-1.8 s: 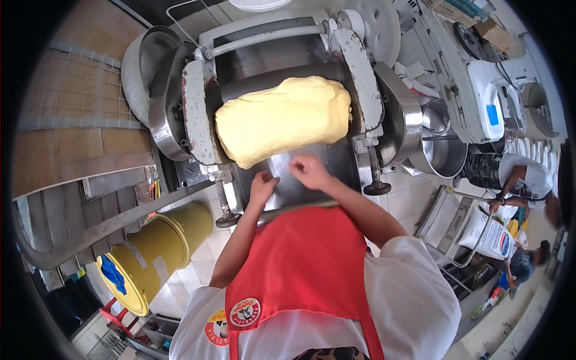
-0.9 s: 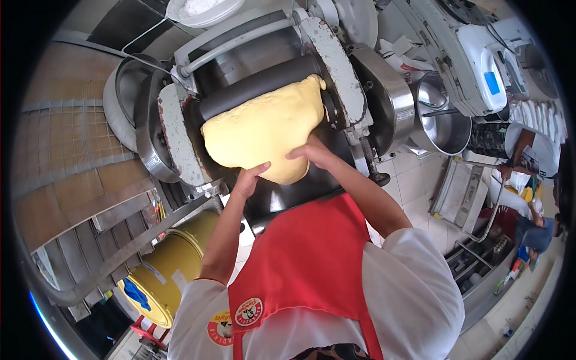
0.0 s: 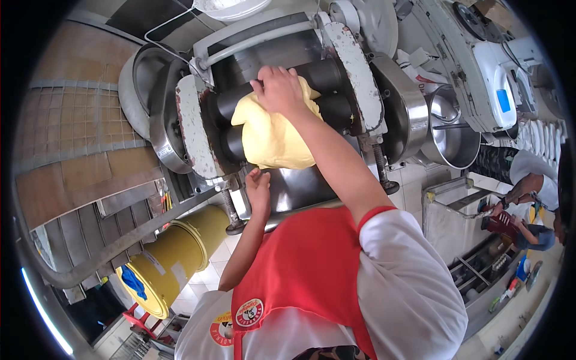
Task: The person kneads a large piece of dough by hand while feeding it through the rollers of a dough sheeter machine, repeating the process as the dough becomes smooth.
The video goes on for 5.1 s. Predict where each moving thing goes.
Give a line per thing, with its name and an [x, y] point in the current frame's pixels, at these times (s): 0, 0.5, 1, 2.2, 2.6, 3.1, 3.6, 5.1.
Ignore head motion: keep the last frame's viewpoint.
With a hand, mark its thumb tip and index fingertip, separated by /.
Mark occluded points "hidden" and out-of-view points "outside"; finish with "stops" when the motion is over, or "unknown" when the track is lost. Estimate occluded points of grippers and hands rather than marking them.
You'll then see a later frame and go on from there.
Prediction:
large yellow dough: [275, 133] [277, 123] [280, 130] [265, 124] [256, 129] [262, 143] [260, 136] [318, 105]
left hand: [267, 174]/[258, 169] [274, 172]/[258, 165] [277, 161]/[273, 150] [256, 174]/[262, 173] [241, 157]/[248, 156] [257, 150]/[266, 149] [259, 145]/[266, 145] [286, 133]/[283, 133]
right hand: [257, 85]/[263, 80] [299, 191]/[300, 171] [299, 161]/[296, 139] [277, 130]/[283, 131] [294, 161]/[298, 151] [303, 141]/[291, 141] [290, 147]/[290, 150] [317, 124]/[316, 124]

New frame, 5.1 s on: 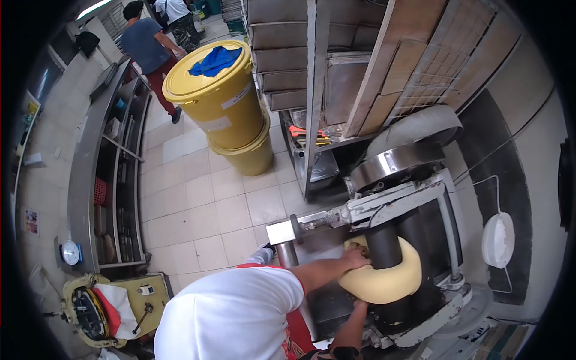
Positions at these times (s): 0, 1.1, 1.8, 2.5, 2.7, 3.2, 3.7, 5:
large yellow dough: [385, 278] [367, 268] [359, 265] [327, 268] [326, 257] [350, 256] [382, 247] [381, 242]
left hand: [368, 259]/[364, 253] [337, 256]/[343, 247] [344, 275]/[351, 267] [353, 253]/[355, 243] [342, 246]/[341, 239] [341, 266]/[357, 256] [375, 224]/[377, 218] [372, 249]/[369, 245]
right hand: [371, 281]/[367, 278] [352, 293]/[356, 294] [350, 272]/[362, 267] [360, 273]/[366, 273] [356, 268]/[363, 266] [340, 287]/[353, 292] [394, 247]/[398, 253] [392, 277]/[384, 281]

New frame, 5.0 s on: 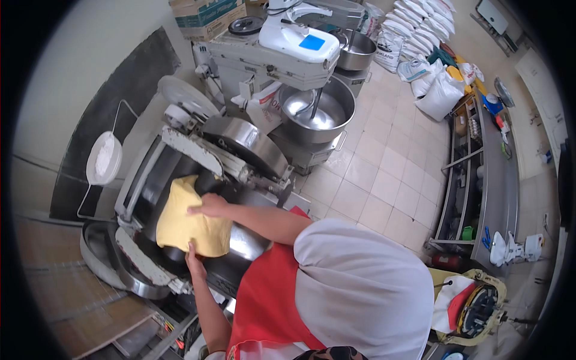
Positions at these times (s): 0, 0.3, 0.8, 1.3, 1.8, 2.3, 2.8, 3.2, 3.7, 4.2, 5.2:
large yellow dough: [191, 223] [182, 230] [180, 218] [179, 221] [198, 211] [202, 226] [230, 237] [203, 229] [198, 226] [202, 220] [201, 229]
left hand: [190, 245]/[194, 241] [192, 244]/[184, 245] [197, 248]/[177, 253] [207, 253]/[208, 249] [196, 248]/[192, 232] [196, 234]/[199, 223] [213, 256]/[213, 246] [189, 252]/[207, 245] [229, 259]/[237, 259] [200, 259]/[208, 255] [205, 245]/[216, 227]
right hand: [191, 217]/[204, 210] [190, 223]/[203, 206] [181, 234]/[180, 231] [162, 209]/[162, 206] [223, 220]/[219, 217] [239, 232]/[239, 230] [212, 248]/[214, 244] [158, 217]/[160, 212] [249, 247]/[246, 239] [234, 228]/[228, 212] [205, 231]/[203, 208]

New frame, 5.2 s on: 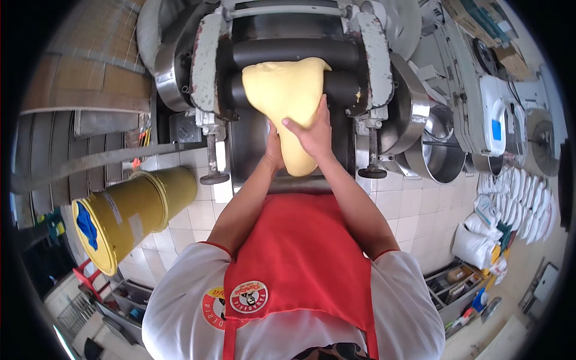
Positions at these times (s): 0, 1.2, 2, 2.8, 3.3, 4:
large yellow dough: [286, 103] [299, 90] [293, 103] [298, 104] [306, 105] [306, 98]
left hand: [270, 117]/[295, 115] [267, 95]/[279, 87] [248, 159]/[272, 149] [258, 124]/[259, 128] [275, 110]/[273, 117] [256, 120]/[261, 120]
right hand: [294, 113]/[315, 95] [308, 96]/[309, 91] [277, 117]/[280, 109] [293, 42]/[296, 43] [368, 165]/[380, 161] [311, 131]/[310, 116]

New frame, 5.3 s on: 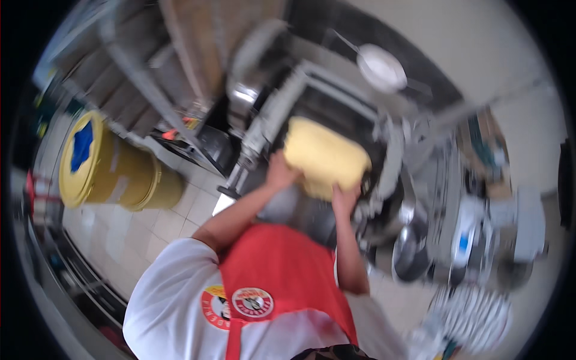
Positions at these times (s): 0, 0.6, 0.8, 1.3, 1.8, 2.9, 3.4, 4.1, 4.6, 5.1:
large yellow dough: [325, 156] [323, 167] [329, 165] [324, 164] [317, 166] [318, 162] [327, 171] stops
stack of yellow lidded buckets: [117, 171] [117, 171] [117, 171] [117, 171] [117, 171] [117, 171] [117, 171] [135, 179] [131, 180] [134, 192]
left hand: [303, 171]/[292, 156] [302, 159]/[292, 154] [305, 155]/[293, 141] [286, 205]/[273, 195] [300, 186]/[297, 178] [308, 182]/[301, 172] [181, 202]/[185, 202] [157, 190]/[160, 191] [160, 198]/[161, 199] [183, 211]/[183, 211]
right hand: [340, 186]/[362, 180] [337, 149]/[341, 151] [354, 130]/[355, 133] [310, 216]/[318, 210] [313, 195]/[317, 188] [332, 150]/[337, 151] [309, 175]/[309, 174] [324, 227]/[325, 224] [328, 228]/[329, 225] [308, 227]/[309, 225]

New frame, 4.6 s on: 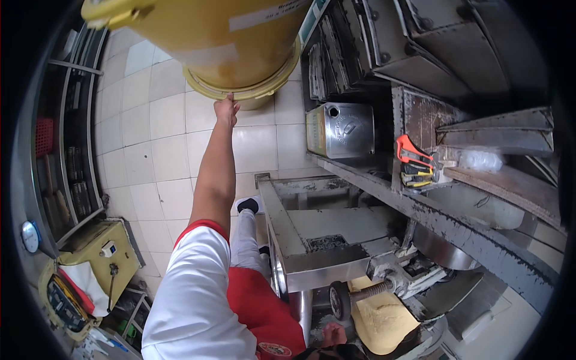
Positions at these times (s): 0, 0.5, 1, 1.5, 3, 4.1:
large yellow dough: [382, 318] [382, 318] [382, 318] [382, 318] [377, 311] [375, 298]
stack of yellow lidded buckets: [229, 43] [211, 74] [228, 145] stops
left hand: [231, 94]/[231, 95] [236, 140]/[236, 139] [245, 192]/[246, 189] [349, 313]/[344, 306] [354, 307]/[346, 298] [370, 288]/[372, 274]
right hand: [328, 328]/[331, 326] [325, 332]/[327, 329] [320, 340]/[323, 337] [315, 314]/[324, 310] [356, 323]/[354, 308] [360, 302]/[357, 292]

